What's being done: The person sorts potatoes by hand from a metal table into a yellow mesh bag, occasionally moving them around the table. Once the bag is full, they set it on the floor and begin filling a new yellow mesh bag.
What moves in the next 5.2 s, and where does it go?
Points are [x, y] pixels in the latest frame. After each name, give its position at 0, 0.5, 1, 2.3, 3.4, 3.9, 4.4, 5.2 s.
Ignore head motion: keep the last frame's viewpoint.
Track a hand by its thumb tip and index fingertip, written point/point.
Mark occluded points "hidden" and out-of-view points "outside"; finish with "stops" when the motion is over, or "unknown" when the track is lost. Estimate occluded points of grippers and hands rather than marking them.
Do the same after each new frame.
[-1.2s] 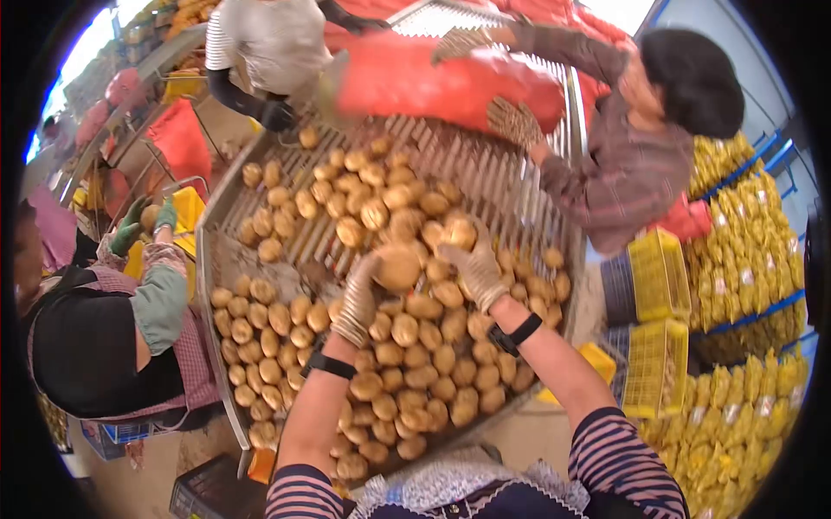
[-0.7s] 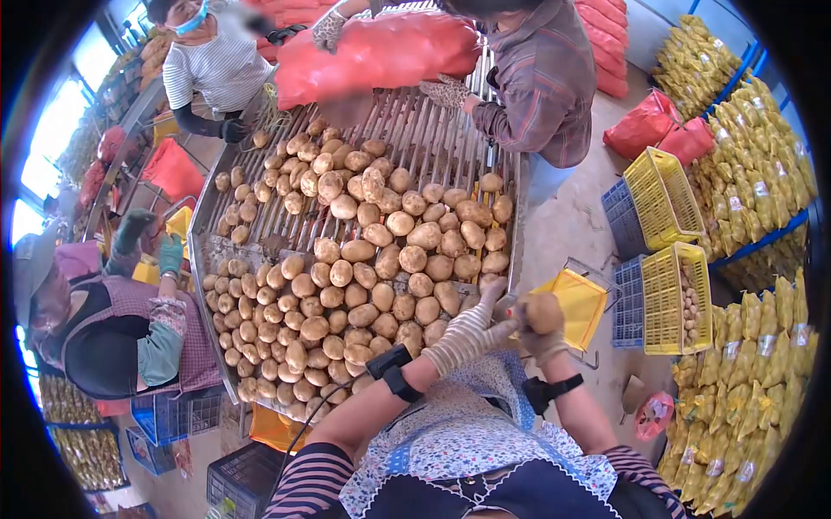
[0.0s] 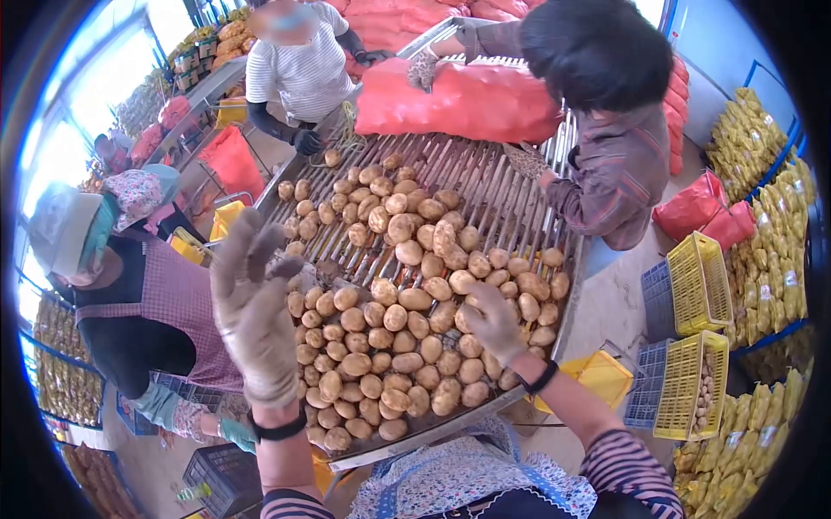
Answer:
round tan potato: hidden hidden hidden hidden [455, 275] [439, 293] [529, 365] hidden
left hand: [280, 282]/[246, 229] [327, 221]/[331, 211] [419, 201]/[425, 189] [342, 351]/[300, 326] [414, 282]/[416, 270] [373, 295]/[398, 279] [443, 324]/[454, 314] [477, 430]/[474, 418]
right hand: [468, 307]/[472, 287] [403, 262]/[398, 248] [431, 309]/[446, 281] [615, 396]/[606, 392] [493, 296]/[495, 270] [459, 293]/[462, 285] [530, 338]/[506, 341] [533, 379]/[525, 371]

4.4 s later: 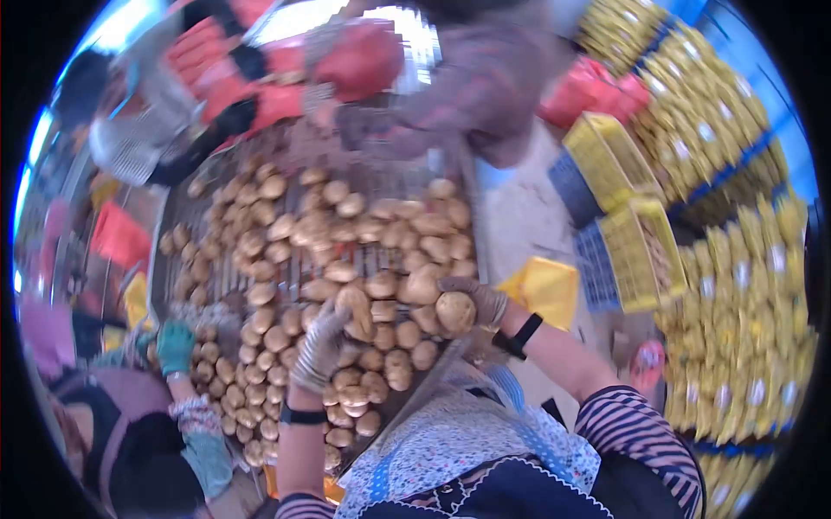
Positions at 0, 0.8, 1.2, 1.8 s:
left hand: [348, 309]/[358, 291] [441, 393]/[433, 382] [329, 454]/[326, 446] [330, 383]/[326, 366]
right hand: [443, 284]/[422, 295] [470, 319]/[459, 314] [327, 311]/[314, 299] [346, 314]/[350, 295]

